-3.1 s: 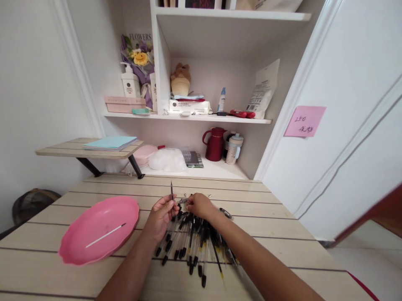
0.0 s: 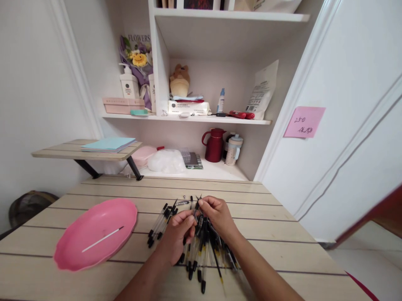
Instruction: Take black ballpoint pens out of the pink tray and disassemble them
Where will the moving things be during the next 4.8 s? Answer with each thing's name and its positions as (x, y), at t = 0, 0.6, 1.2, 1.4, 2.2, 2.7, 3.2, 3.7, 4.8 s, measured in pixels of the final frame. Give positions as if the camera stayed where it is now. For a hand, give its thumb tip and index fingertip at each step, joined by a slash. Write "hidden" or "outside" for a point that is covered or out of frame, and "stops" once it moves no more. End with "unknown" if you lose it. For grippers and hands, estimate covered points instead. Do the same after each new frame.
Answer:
black ballpoint pen with clear barrel: (194, 216) (191, 211) (192, 214) (190, 215) (190, 216) (175, 211) (179, 213) (188, 219) (190, 221)
left hand: (195, 218)/(198, 216) (193, 211)/(194, 204) (192, 214)/(190, 206) (191, 214)/(188, 207) (190, 213)/(192, 206) (177, 207)/(177, 199) (182, 210)/(183, 204) (193, 218)/(195, 213) (196, 221)/(198, 215)
right hand: (200, 202)/(198, 209) (212, 195)/(209, 199) (239, 219)/(240, 225) (236, 219)/(235, 225) (235, 215)/(232, 218) (209, 221)/(206, 222) (196, 216)/(194, 215) (205, 203)/(199, 196) (202, 209)/(199, 198)

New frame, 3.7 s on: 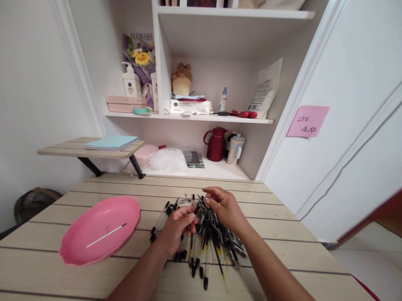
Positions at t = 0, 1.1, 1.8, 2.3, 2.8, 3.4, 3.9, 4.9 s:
black ballpoint pen with clear barrel: (190, 217) (193, 219) (196, 203) (199, 199) (200, 200) (199, 201) (198, 201) (189, 195)
small metal pen tip: (205, 198) (203, 204) (205, 188) (206, 184) (207, 186) (206, 190) (206, 191) (194, 180)
left hand: (195, 216)/(198, 211) (198, 218)/(200, 213) (204, 199)/(204, 198) (204, 196)/(205, 196) (204, 197)/(205, 198) (206, 198)/(206, 198) (204, 198)/(204, 197) (194, 191)/(194, 188)
right hand: (207, 201)/(201, 194) (205, 207)/(202, 196) (207, 187)/(205, 187) (208, 183)/(205, 184) (207, 186)/(205, 186) (207, 187)/(206, 188) (207, 186)/(208, 191) (208, 219)/(200, 219)

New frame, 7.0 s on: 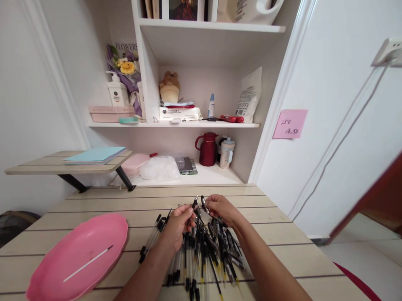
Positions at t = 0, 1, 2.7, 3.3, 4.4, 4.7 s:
black ballpoint pen with clear barrel: (189, 212) (192, 213) (95, 253) (88, 264) stops
black pen cap: (203, 202) (203, 195) (113, 238) stops
left hand: (195, 210)/(196, 208) (200, 215)/(201, 215) (100, 245)/(102, 239) (189, 228)/(194, 223) (185, 215)/(187, 215) (188, 217)/(189, 215)
right hand: (205, 205)/(205, 206) (201, 198)/(201, 198) (224, 200)/(223, 204) (226, 213)/(225, 212) (207, 207)/(207, 210) (212, 214)/(211, 214)

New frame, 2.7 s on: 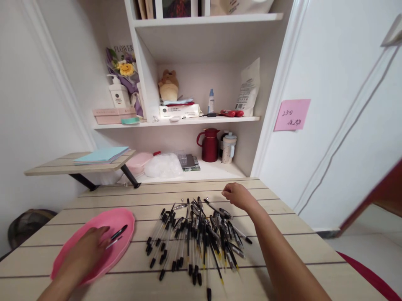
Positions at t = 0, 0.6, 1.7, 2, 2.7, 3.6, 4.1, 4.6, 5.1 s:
black ballpoint pen with clear barrel: (107, 242) (100, 250) stops
thin black ink refill: hidden hidden hidden hidden (203, 194) (209, 184) (207, 185) (194, 201) (195, 202)
left hand: (111, 236)/(112, 231) (191, 220)/(196, 215) (187, 208)/(189, 208) (190, 210)/(191, 208) (192, 212)/(196, 210) (197, 217)/(202, 217) (198, 218)/(202, 219) (194, 213)/(198, 217) (195, 214)/(198, 219)
right hand: (225, 194)/(224, 197) (227, 206)/(227, 205) (209, 201)/(209, 203) (214, 208)/(213, 207) (205, 189)/(203, 192) (213, 178)/(209, 180) (210, 181)/(207, 183) (194, 195)/(195, 199) (194, 195)/(197, 200)

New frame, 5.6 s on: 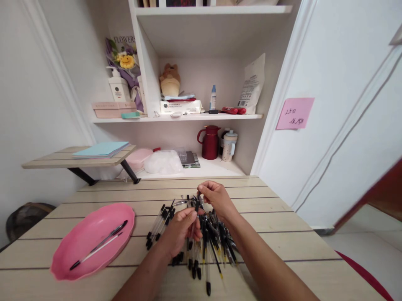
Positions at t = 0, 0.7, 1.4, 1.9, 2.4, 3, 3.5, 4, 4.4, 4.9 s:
thin black ink refill: (199, 193) (202, 188) (205, 184) (204, 184) (201, 183) (202, 185) (209, 181) (211, 182) (214, 183) (214, 183)
right hand: (199, 187)/(201, 192) (208, 180)/(202, 186) (201, 189)/(197, 191) (201, 191)/(195, 191) (201, 192)/(192, 189) (204, 189)/(195, 187) (219, 173)/(213, 174) (220, 172)/(217, 174) stops

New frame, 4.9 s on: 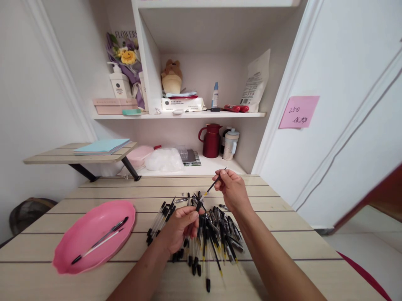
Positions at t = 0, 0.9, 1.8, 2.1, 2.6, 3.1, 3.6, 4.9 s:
clear pen barrel with black grip: (193, 217) (193, 214) (188, 213) (186, 211) (185, 211) (184, 213) (181, 211) (167, 208)
thin black ink refill: (215, 181) (202, 190) (194, 199) hidden hidden hidden hidden hidden
left hand: (199, 214)/(203, 215) (198, 212)/(200, 213) (194, 209)/(196, 212) (190, 208)/(192, 205) (188, 208)/(189, 200) (188, 208)/(188, 196) (183, 206)/(183, 194) (168, 203)/(168, 191)
right hand: (222, 171)/(218, 174) (203, 183)/(201, 189) (194, 194)/(196, 198) (207, 194)/(208, 198) (226, 212)/(223, 214) (239, 219)/(235, 222) (243, 248)/(244, 250) (195, 207)/(188, 209)

